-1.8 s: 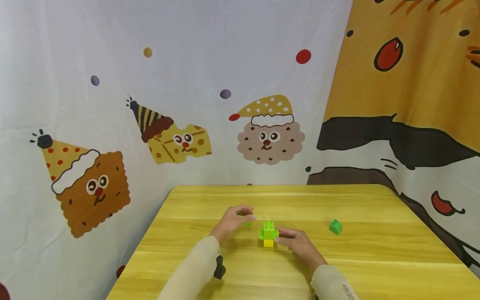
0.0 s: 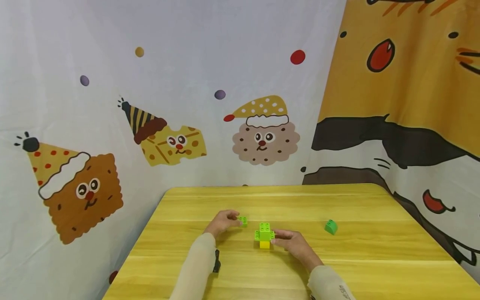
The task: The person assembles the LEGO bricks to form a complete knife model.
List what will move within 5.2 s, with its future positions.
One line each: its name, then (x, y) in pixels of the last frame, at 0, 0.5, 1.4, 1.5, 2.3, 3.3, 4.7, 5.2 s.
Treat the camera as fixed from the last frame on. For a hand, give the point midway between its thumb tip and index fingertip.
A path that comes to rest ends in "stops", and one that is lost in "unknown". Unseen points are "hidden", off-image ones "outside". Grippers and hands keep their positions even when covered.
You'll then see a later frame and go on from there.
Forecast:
small lime green square brick: (243, 222) (242, 221) (242, 220) (242, 219) (246, 213) (248, 211) (256, 215) (261, 218)
left hand: (241, 219) (243, 222) (243, 221) (243, 221) (247, 215) (249, 212) (258, 217) (262, 220)

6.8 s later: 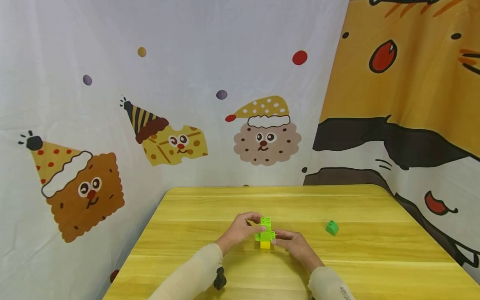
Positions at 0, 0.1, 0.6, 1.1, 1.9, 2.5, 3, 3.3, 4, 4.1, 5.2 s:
left hand: (267, 225) (267, 225) (267, 225) (267, 225) (268, 227) (268, 228) (268, 228) (267, 228) (261, 228) (260, 229) (259, 238)

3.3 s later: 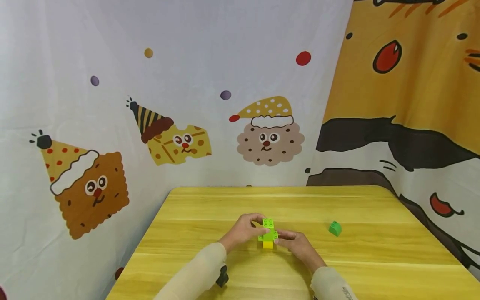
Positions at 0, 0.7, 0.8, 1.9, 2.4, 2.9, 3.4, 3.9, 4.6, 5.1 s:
left hand: (270, 228) (264, 228) (263, 229) (262, 238) stops
right hand: (276, 237) (276, 237) (276, 237) (276, 238) (277, 236) (282, 233) (297, 218) (326, 209) (342, 222) (339, 224)

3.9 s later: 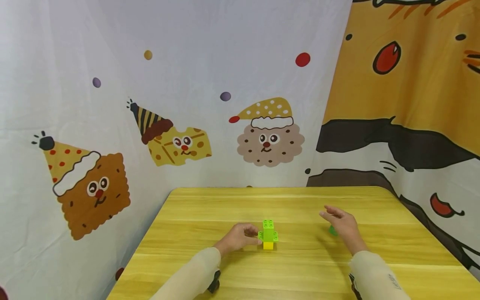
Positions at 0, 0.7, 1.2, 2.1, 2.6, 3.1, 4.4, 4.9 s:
dark green sloped brick: (333, 231) (333, 231) (335, 228) (335, 228) (332, 226) (316, 219) (284, 208) (276, 210)
right hand: (326, 210) (342, 223) (339, 225) (338, 226) (336, 224) (320, 218) (287, 207) (278, 210)

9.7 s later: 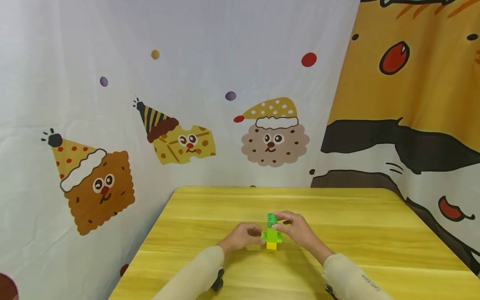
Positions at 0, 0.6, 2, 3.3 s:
small lime green square brick: (271, 229) (271, 229) (270, 221) (268, 219)
dark green sloped brick: (271, 220) (271, 220) (270, 211) (267, 211)
left hand: (266, 239) (266, 239) (266, 228) (265, 227)

